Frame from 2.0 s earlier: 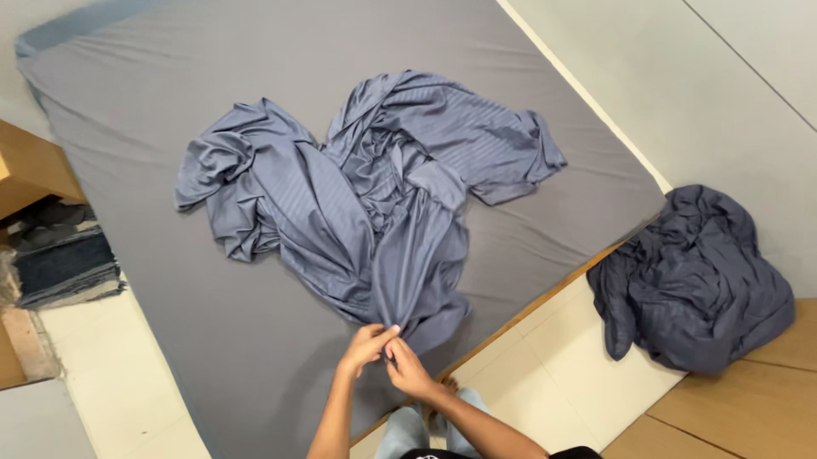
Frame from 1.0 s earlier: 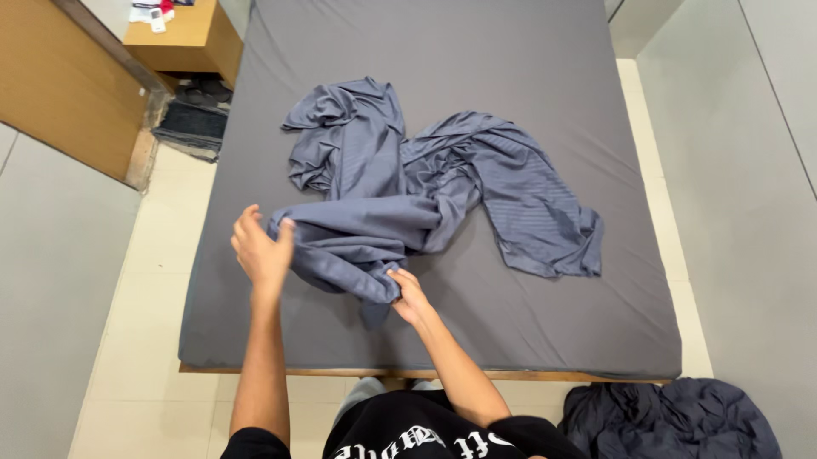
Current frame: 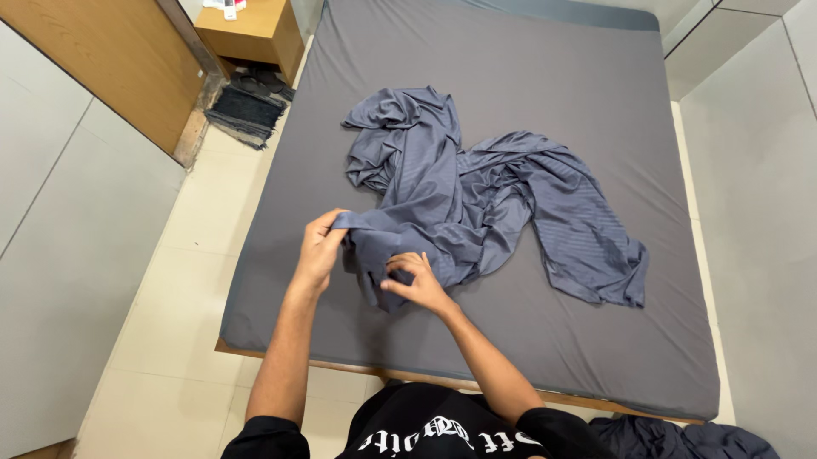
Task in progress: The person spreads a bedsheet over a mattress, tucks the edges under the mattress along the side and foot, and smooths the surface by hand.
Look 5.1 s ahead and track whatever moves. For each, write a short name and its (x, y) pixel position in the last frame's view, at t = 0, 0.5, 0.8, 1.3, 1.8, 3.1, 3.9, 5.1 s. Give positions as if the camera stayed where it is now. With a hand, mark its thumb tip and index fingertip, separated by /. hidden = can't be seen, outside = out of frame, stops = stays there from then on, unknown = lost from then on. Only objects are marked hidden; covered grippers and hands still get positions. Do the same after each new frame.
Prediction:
blue-grey striped bedsheet: (466, 198) (433, 201) (430, 191) (460, 187) (467, 191) (453, 210) (429, 225) (464, 210)
left hand: (348, 222)/(356, 223) (255, 195)/(268, 188) (389, 268)/(380, 225) (388, 224)/(385, 225) (397, 289)/(391, 278) (297, 202)/(299, 196) (188, 179)/(190, 189) (408, 237)/(411, 222)
right hand: (388, 288)/(393, 275) (397, 246)/(398, 245) (408, 219)/(395, 223) (412, 288)/(417, 274) (443, 313)/(440, 301) (451, 242)/(457, 237) (533, 229)/(531, 223) (473, 257)/(477, 247)

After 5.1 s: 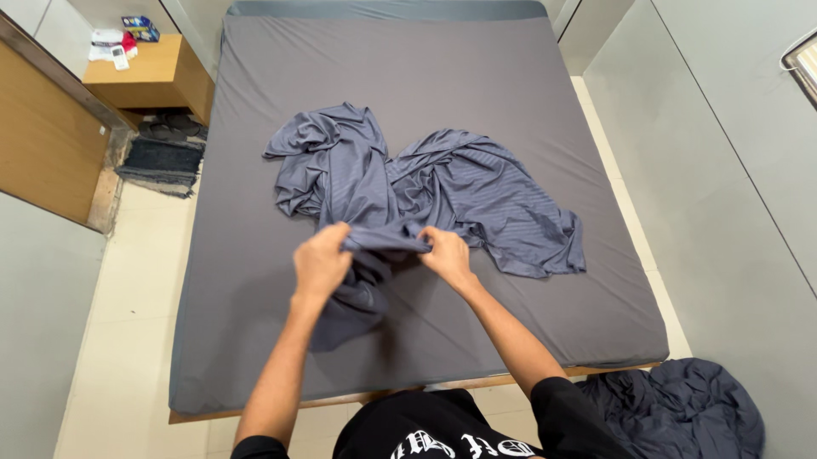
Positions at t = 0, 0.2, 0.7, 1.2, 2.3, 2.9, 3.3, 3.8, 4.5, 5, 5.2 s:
blue-grey striped bedsheet: (398, 204) (400, 204) (414, 199) (400, 207) (399, 205) (424, 205) (399, 207) (386, 219) (373, 201) (376, 198) (389, 203)
left hand: (345, 243)/(345, 228) (252, 217)/(250, 216) (323, 221)/(321, 212) (241, 254)/(236, 243) (250, 242)/(248, 232) (416, 263)/(412, 240) (336, 278)/(327, 277) (237, 342)/(239, 348) (314, 285)/(305, 284) (362, 260)/(347, 243) (364, 279)/(361, 272)
right hand: (421, 249)/(423, 238) (489, 233)/(488, 233) (388, 236)/(390, 224) (448, 242)/(442, 233) (501, 243)/(493, 230) (434, 266)/(427, 250) (460, 256)/(455, 249) (463, 253)/(451, 248) (432, 221)/(407, 190) (392, 203)/(382, 193) (405, 236)/(399, 230)

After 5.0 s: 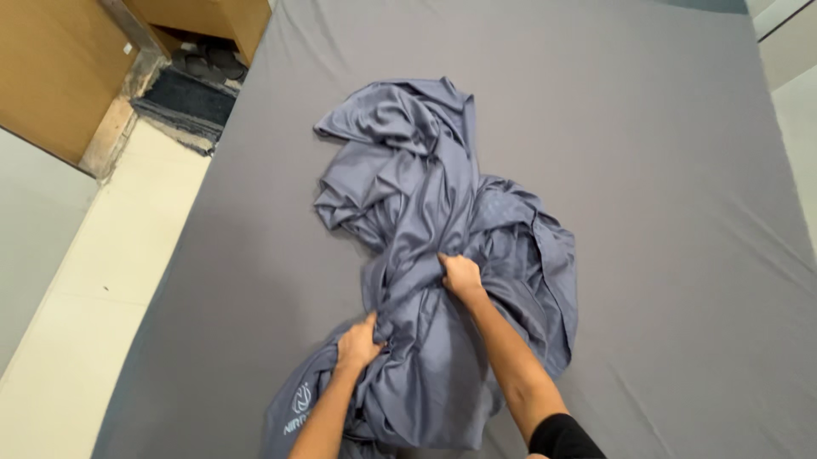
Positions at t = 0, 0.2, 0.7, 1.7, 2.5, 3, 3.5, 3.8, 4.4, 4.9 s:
blue-grey striped bedsheet: (428, 261) (443, 276) (445, 300) (532, 250) (497, 279) (514, 296) (539, 320) (555, 322) (510, 375) (445, 339)
left hand: (384, 344)/(372, 312) (379, 375)/(377, 360) (371, 266)/(369, 265) (224, 260)/(230, 249) (46, 389)/(59, 383) (191, 327)/(185, 310) (187, 378)/(183, 357) (101, 377)/(111, 346) (154, 386)/(158, 382) outside
right hand: (446, 275)/(438, 256) (450, 330)/(445, 317) (538, 282)/(535, 274) outside unknown

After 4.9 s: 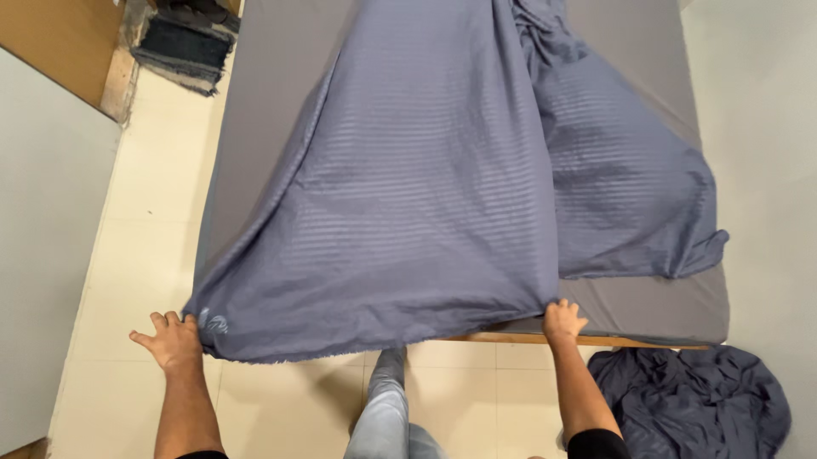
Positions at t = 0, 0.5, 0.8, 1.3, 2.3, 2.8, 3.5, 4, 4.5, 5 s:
blue-grey striped bedsheet: (453, 172) (450, 176) (428, 177) (392, 230) (359, 245) (364, 241) (364, 252) (369, 260) (405, 241) (424, 246)
left hand: (185, 339)/(185, 323) (284, 296)/(267, 268) (293, 290)/(274, 263) (286, 295)/(271, 279) (208, 318)/(194, 316) (212, 276)/(199, 274) (199, 280)/(195, 279) (267, 285)/(255, 274) (337, 271)/(324, 250) (341, 263)/(328, 242)
right hand: (550, 313)/(550, 306) (489, 315)/(497, 309) (484, 298)/(495, 301) (477, 321)/(489, 315) (436, 331)/(440, 327) (432, 329)/(438, 323) (437, 358)/(439, 353) (473, 317)/(477, 315) (542, 298)/(547, 297) (566, 336)/(582, 339)

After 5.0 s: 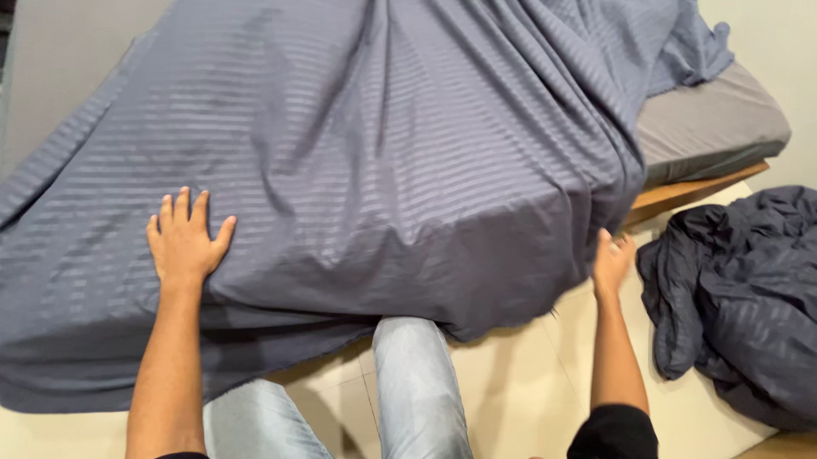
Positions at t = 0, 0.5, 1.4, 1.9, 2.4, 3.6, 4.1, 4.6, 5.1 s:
blue-grey striped bedsheet: (357, 153) (349, 153) (319, 145) (291, 133) (297, 141) (300, 175) (301, 153) (315, 127) (326, 125)
left hand: (233, 219)/(201, 191) (225, 226)/(192, 198) (87, 206)/(81, 203) outside outside outside outside (152, 175)/(158, 168) (145, 162)/(136, 154)
right hand: (604, 227)/(626, 227) (579, 227)/(579, 240) (232, 222)/(254, 186) (241, 214)/(252, 190) (245, 219)/(247, 196) (280, 263)/(289, 230) (212, 228)/(240, 199) (205, 225)/(227, 196) (208, 222)/(228, 196)

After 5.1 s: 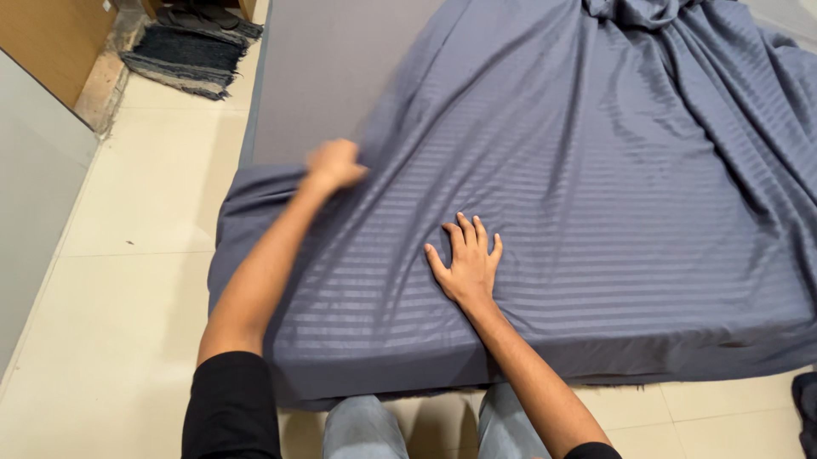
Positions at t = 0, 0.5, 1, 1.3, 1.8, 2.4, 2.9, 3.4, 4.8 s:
blue-grey striped bedsheet: (562, 179) (591, 194) (499, 178) (506, 182) (519, 205) (521, 239) (556, 252) (564, 243) (592, 211)
left hand: (360, 172)/(350, 161) (418, 207)/(397, 172) (143, 140)/(66, 98) (232, 203)/(229, 226) (204, 207)/(194, 222) (212, 314)/(222, 334) (274, 320)/(238, 310) (438, 297)/(417, 253) (614, 290)/(602, 244)
right hand: (427, 249)/(446, 227) (429, 249)/(449, 229) (427, 249)/(448, 228) (427, 251)/(448, 232) (428, 250)/(444, 227) (418, 258)/(430, 252) (551, 298)/(574, 279) (588, 284)/(586, 287) outside

